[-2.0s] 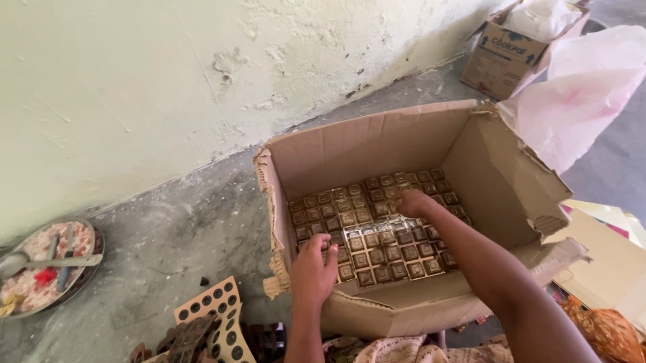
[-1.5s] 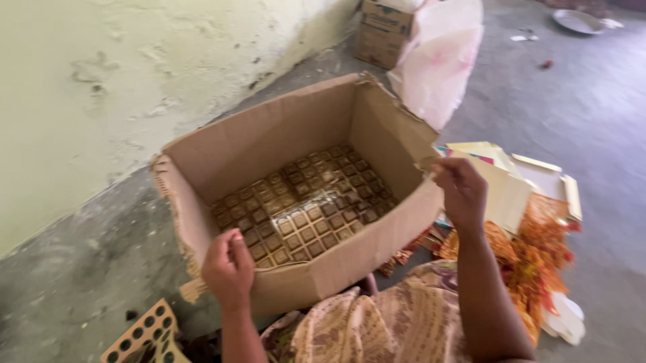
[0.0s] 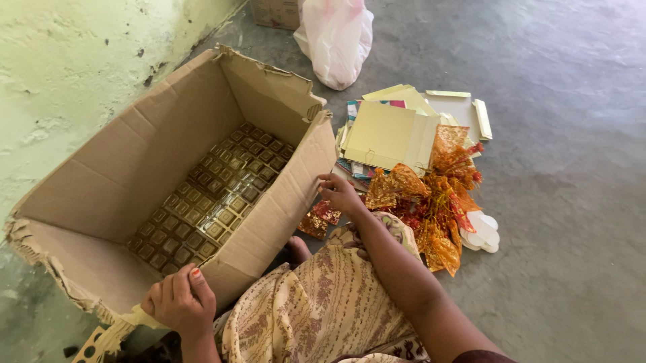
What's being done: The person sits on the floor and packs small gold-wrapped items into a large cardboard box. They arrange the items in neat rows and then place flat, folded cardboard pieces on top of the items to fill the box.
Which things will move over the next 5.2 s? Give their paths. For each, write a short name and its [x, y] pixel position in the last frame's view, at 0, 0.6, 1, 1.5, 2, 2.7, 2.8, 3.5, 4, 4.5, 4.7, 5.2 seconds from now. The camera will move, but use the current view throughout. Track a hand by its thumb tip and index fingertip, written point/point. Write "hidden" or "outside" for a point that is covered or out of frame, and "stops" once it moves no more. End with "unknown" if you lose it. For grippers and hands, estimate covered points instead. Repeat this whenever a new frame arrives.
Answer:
flat gold box blanks with folded flaps: [389, 138] [389, 138] [389, 138] [389, 138] [389, 138] [389, 138] [389, 138] [403, 119] [332, 138] [242, 230] [237, 231] [233, 235]
orange and gold mesh pouches: [426, 202] [426, 202] [436, 197] [441, 194] stops
left hand: [191, 266]/[191, 267] [192, 273]/[187, 267] [195, 274]/[192, 269] [196, 274]/[187, 269] [197, 274]/[187, 266] [196, 273]/[186, 264] [197, 273]/[187, 264] [197, 273]/[189, 262] [262, 279]/[255, 251] [224, 280]/[259, 245] [215, 284]/[256, 244] [221, 276]/[253, 244]
right hand: [321, 190]/[320, 177] [427, 164]/[437, 159] [395, 216]/[394, 201] [412, 178]/[420, 165] [411, 164]/[405, 175] [418, 163]/[412, 168] [416, 161]/[410, 165] [424, 139]/[422, 141] [359, 193]/[361, 194] [301, 256]/[292, 252] [300, 256]/[295, 248] [319, 218]/[310, 211]

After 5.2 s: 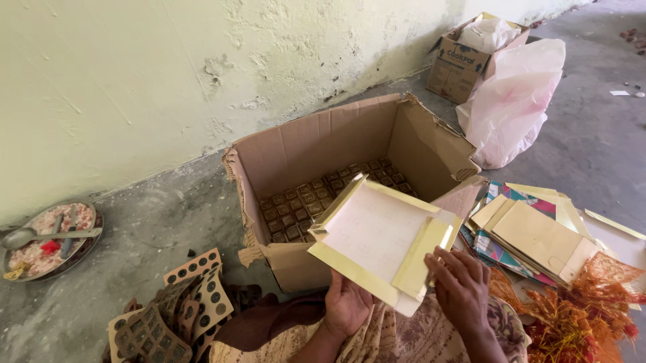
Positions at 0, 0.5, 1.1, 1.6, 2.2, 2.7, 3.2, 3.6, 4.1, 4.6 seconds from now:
flat gold box blanks with folded flaps: [382, 242] [402, 218] [349, 156] [300, 202] [290, 206] [275, 215] [241, 199] [241, 199] [285, 220] [285, 220]
gold card with lattice-pattern face: hidden hidden hidden hidden hidden [287, 194] [305, 184] [305, 206] [279, 190] [286, 190]
left hand: [335, 267]/[369, 256] [374, 267]/[373, 258] [367, 257]/[359, 237] [360, 254]/[352, 235] [360, 255]/[352, 240] [362, 255]/[354, 239] [362, 262]/[355, 242] [317, 238]/[284, 216] [280, 226]/[274, 215] [284, 227]/[280, 217]
right hand: [433, 267]/[428, 257] [472, 234]/[478, 230] [434, 173]/[434, 171] [340, 180]/[339, 184] [331, 190]/[331, 192] [320, 206]/[322, 200] [327, 167]/[327, 164] [324, 178]/[323, 175] [334, 249]/[328, 246] [340, 258]/[321, 254]

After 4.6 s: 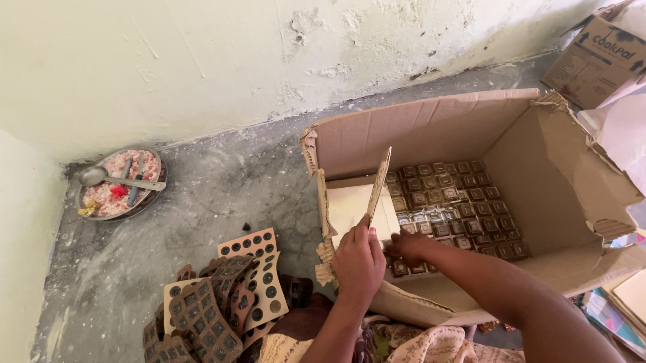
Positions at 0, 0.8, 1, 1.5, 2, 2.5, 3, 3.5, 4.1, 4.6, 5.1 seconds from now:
gold card with lattice-pattern face: [378, 187] [378, 191] [381, 186] [421, 158] outside outside outside outside stops
left hand: [371, 232]/[367, 218] [370, 232]/[365, 224] [370, 229]/[365, 222] [380, 229]/[343, 200] [378, 238]/[374, 237] [426, 281]/[413, 264] [426, 283]/[411, 267] [430, 287]/[416, 270] stops
right hand: [409, 264]/[386, 254] [389, 238]/[377, 215] [393, 205]/[384, 188] [445, 169]/[451, 169] outside outside outside/[631, 320] outside/[625, 330] outside/[637, 326] outside/[643, 328] [636, 336]/[640, 341]

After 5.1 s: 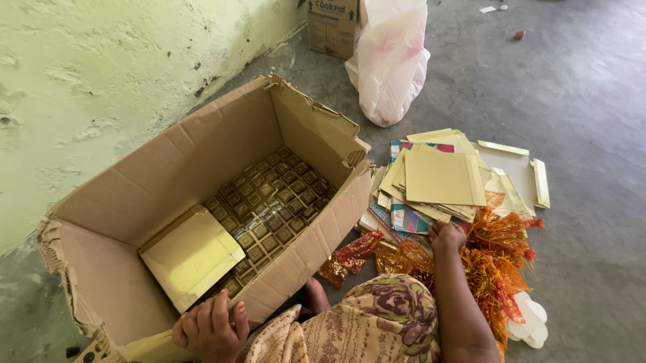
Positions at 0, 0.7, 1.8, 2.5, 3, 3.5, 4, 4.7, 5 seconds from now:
gold card with lattice-pattern face: [443, 178] [443, 180] [499, 304] stops
stack of flat gold cards: [409, 189] [426, 191] [514, 314] stops
multicoloured geometric-pattern flat box: [414, 188] [414, 188] [414, 188] [424, 189] [436, 183] [274, 185] [212, 246] [225, 241] [263, 247]
left hand: [239, 302]/[223, 293] [238, 298]/[222, 290] [236, 304]/[221, 290] [238, 306]/[223, 290] [238, 306]/[223, 290] [217, 313]/[211, 255] [209, 294]/[204, 265] [218, 289]/[218, 263] [224, 299]/[232, 267]
right hand: [441, 221]/[446, 222] [444, 202]/[444, 206] [434, 215]/[430, 226] [401, 212]/[397, 220] [413, 200]/[419, 196] [331, 240]/[330, 238] [322, 243]/[321, 243] [336, 247]/[326, 239] [339, 238]/[331, 235]

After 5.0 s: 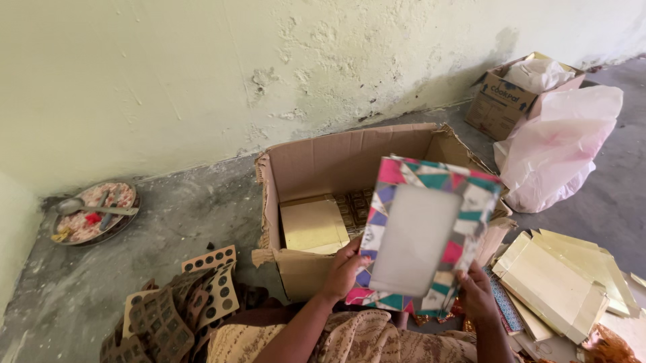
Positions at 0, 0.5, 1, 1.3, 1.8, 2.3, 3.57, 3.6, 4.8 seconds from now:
multicoloured geometric-pattern flat box: [422, 237] [546, 187] [409, 196] [399, 195] [384, 202] [382, 217] [400, 207] stops
flat gold box blank, white inside: [548, 287] [548, 287] [548, 287] [548, 287] [548, 287] [548, 287] [548, 287] [548, 287] [566, 278]
left hand: [367, 260]/[381, 241] [368, 275]/[370, 260] [353, 269]/[352, 264] [334, 252]/[332, 247] [332, 251]/[331, 249] [334, 252]/[333, 251] [324, 244]/[323, 246] [324, 245]/[322, 247] [320, 248]/[320, 249]
right hand: [459, 271]/[451, 265] [520, 231]/[521, 227] [446, 225]/[453, 216] [424, 205]/[414, 196] [398, 215]/[394, 207] [406, 229]/[403, 226] [569, 263]/[568, 258] [576, 275]/[574, 271] [570, 297]/[571, 295]

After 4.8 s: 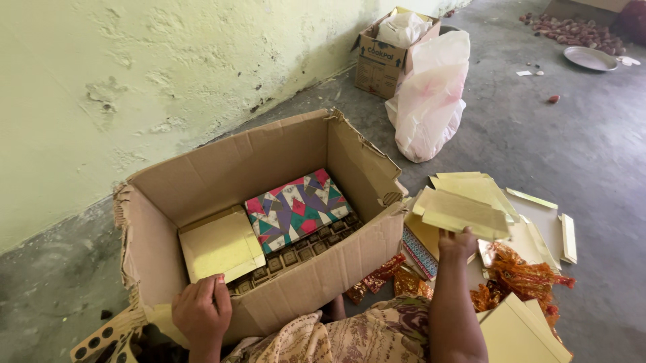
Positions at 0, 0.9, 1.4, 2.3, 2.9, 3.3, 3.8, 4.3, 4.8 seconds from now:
flat gold box blank, white inside: [462, 214] [244, 279] [242, 243] [227, 264] [221, 264] [285, 209] [275, 171] [253, 178] [277, 224]
flat gold box blank, white inside: [459, 218] [250, 285] [250, 245] [246, 258] [231, 269] [248, 252] [151, 228] [146, 203] [141, 223]
left hand: [218, 278]/[220, 278] [219, 294]/[219, 281] [212, 294]/[225, 284] [210, 313]/[222, 281] [239, 316]/[233, 284] [236, 295]/[234, 279] [160, 292]/[142, 284] [165, 256]/[155, 254] [151, 259]/[134, 255]
right hand: [470, 229]/[471, 226] [302, 275]/[303, 280] [288, 296]/[283, 285] [283, 330]/[279, 296] [276, 309]/[275, 310] [356, 247]/[353, 252] [379, 180]/[381, 184] [316, 162]/[307, 156] [290, 185]/[297, 186]

